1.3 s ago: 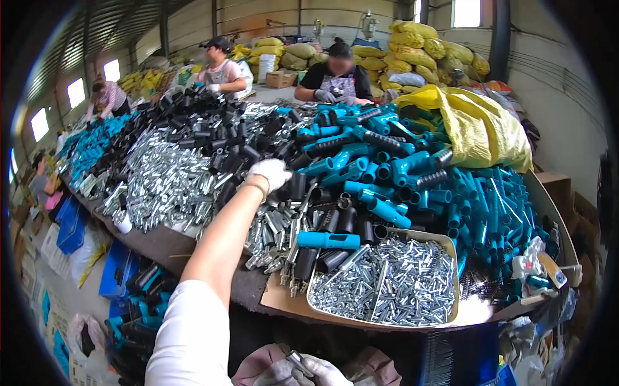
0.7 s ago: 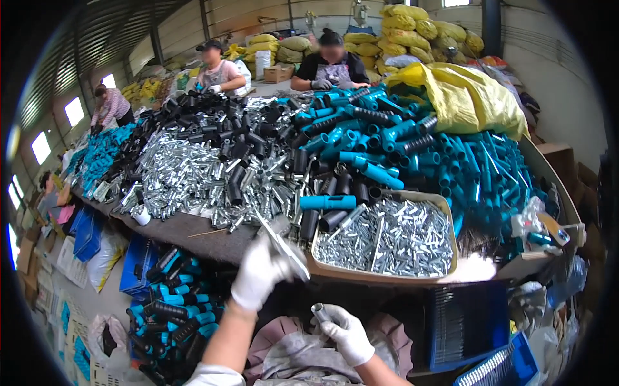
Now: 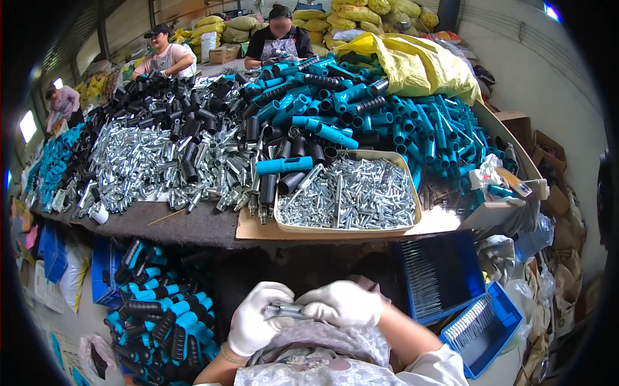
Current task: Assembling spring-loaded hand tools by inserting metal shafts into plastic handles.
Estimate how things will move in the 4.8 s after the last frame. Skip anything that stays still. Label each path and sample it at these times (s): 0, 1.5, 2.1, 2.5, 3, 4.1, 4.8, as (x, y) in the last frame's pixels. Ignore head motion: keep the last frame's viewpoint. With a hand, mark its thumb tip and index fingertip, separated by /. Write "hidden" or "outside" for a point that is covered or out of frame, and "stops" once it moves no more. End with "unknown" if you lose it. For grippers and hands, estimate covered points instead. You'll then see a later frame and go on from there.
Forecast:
long steel barrel tube: (283, 310) (256, 292) (292, 304) (311, 317) (306, 312) (278, 301) (272, 314)
short steel sleeve: (304, 312) (285, 296) (327, 304) (328, 315) (319, 306) (283, 286) (288, 297)
short wide coil spring: hidden hidden (347, 303) (337, 303) (327, 302) (289, 273) (298, 286)
steel plunger rod: hidden hidden hidden hidden hidden (306, 312) (339, 293)
left hand: (300, 324)/(288, 299) (238, 287)/(229, 261) (286, 313)/(287, 291) (315, 325)/(319, 309) (305, 321)/(306, 307) (288, 312)/(278, 293) (284, 320)/(275, 298)
right hand: (305, 314)/(301, 301) (350, 155)/(352, 152) (341, 311)/(339, 297) (336, 325)/(333, 313) (423, 292)/(418, 290) (309, 318)/(301, 306) (352, 296)/(352, 292)

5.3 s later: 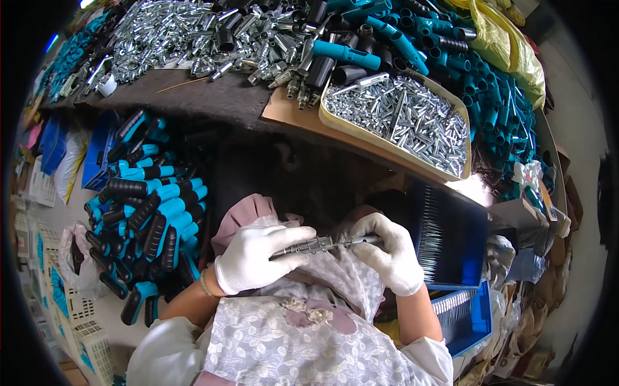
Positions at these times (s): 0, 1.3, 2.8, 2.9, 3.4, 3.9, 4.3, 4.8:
teal slotted plastic tube: (346, 55) (346, 55) (338, 253) (333, 254) (321, 252) (343, 240) (308, 242) (306, 241)
left hand: (306, 260)/(310, 234) (308, 262)/(313, 243) (312, 268)/(317, 239) (314, 275)/(318, 243) (329, 267)/(339, 233) (330, 258)/(341, 225) (295, 257)/(303, 235) (305, 252)/(309, 234)
right hand: (356, 250)/(355, 238) (335, 262)/(343, 239) (345, 264)/(340, 238) (342, 262)/(334, 239) (332, 257)/(323, 229) (410, 124)/(411, 122) (374, 203)/(370, 192) (329, 243)/(326, 238)

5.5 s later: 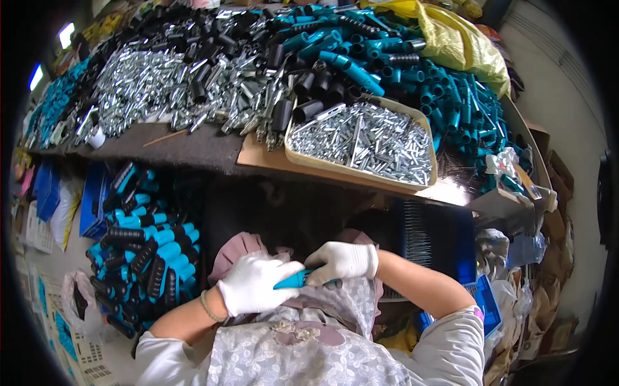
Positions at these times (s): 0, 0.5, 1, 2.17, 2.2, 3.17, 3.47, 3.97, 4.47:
long steel barrel tube: hidden (228, 265) (220, 267) (230, 259) (231, 259) (259, 230) hidden hidden hidden
teal slotted plastic tube: (298, 279) (271, 270) (261, 278) (269, 276) (271, 277) (305, 246) (307, 240) (300, 225) (292, 229)
right hand: (308, 283)/(307, 277) (280, 281)/(281, 274) (269, 286)/(269, 285) (274, 280)/(277, 287) (275, 281)/(277, 287) (311, 260)/(311, 248) (304, 252)/(307, 234) (323, 146)/(325, 139) (330, 131)/(332, 131)

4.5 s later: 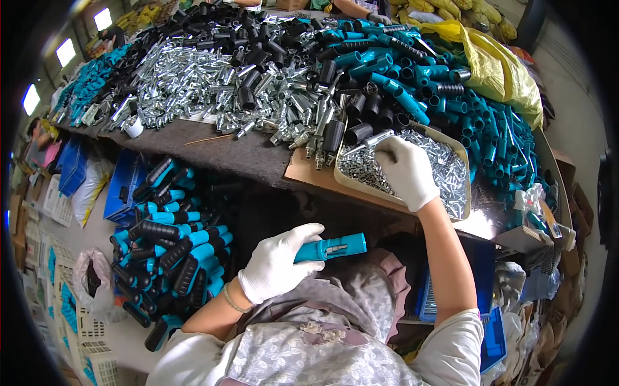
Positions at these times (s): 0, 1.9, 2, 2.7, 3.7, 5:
long steel barrel tube: hidden hidden hidden (292, 283) (291, 279) (291, 311)
teal slotted plastic tube: (331, 248) (329, 255) (329, 253) (319, 240) (314, 232) (327, 276)
black plastic grip sleeve: (333, 136) (333, 136) (333, 136) (333, 136) (333, 136) (359, 248)
left hand: (318, 267)/(318, 225) (323, 271)/(324, 247) (323, 271)/(323, 247) (312, 253)/(316, 239) (303, 247)/(312, 234) (318, 284)/(328, 273)
right hand: (376, 157)/(377, 156) (367, 170)/(370, 168) (368, 169)/(370, 167) (385, 161)/(385, 155) (298, 244)/(307, 229) (376, 244)/(382, 245)

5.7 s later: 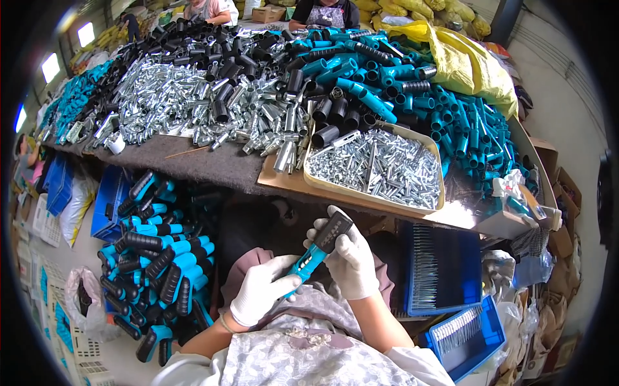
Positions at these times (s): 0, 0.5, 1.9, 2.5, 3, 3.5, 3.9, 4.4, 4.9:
teal slotted plastic tube: (307, 264) (299, 261) (303, 267) (309, 259) (317, 267) (312, 260) (301, 247) (312, 227) (300, 245)
black plastic grip sleeve: (333, 232) (345, 228) (299, 268) (305, 262) (312, 269) (307, 263) (310, 244) (310, 229) (297, 248)
long narrow coil spring: hidden hidden hidden hidden hidden hidden hidden (337, 213) (328, 229)
left hand: (299, 279)/(301, 262) (290, 271)/(298, 260) (305, 280)/(301, 267) (310, 271)/(309, 263) (319, 281)/(311, 268) (314, 274)/(313, 264) (318, 265)/(309, 230) (322, 247)/(308, 219) (305, 267)/(296, 236)
right hand: (340, 238)/(330, 209) (365, 228)/(346, 204) (423, 128)/(420, 127) (457, 198)/(456, 196) (440, 175)/(452, 181) (455, 154)/(452, 153) (324, 220)/(325, 211) (415, 74)/(427, 76) (401, 182)/(406, 152)

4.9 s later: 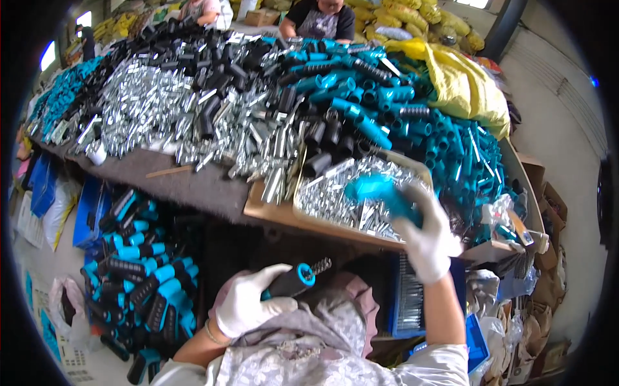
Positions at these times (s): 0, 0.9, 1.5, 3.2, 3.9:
long steel barrel tube: hidden hidden hidden (177, 243) (205, 221)
teal slotted plastic tube: (292, 281) (280, 325) (271, 326) (220, 274) (247, 280)
black plastic grip sleeve: (289, 283) (297, 326) (295, 329) (243, 289) (263, 300)
teal and black pistol handle: (383, 195) (340, 327) (334, 328) (282, 319) (288, 335)
left hand: (298, 304)/(288, 270) (294, 344)/(298, 306) (282, 346)/(285, 313) (194, 236)/(203, 236) (235, 301)/(243, 285)
right hand: (399, 220)/(407, 188) (337, 336)/(324, 316) (333, 334)/(316, 316) (276, 314)/(271, 289) (290, 281)/(264, 305)

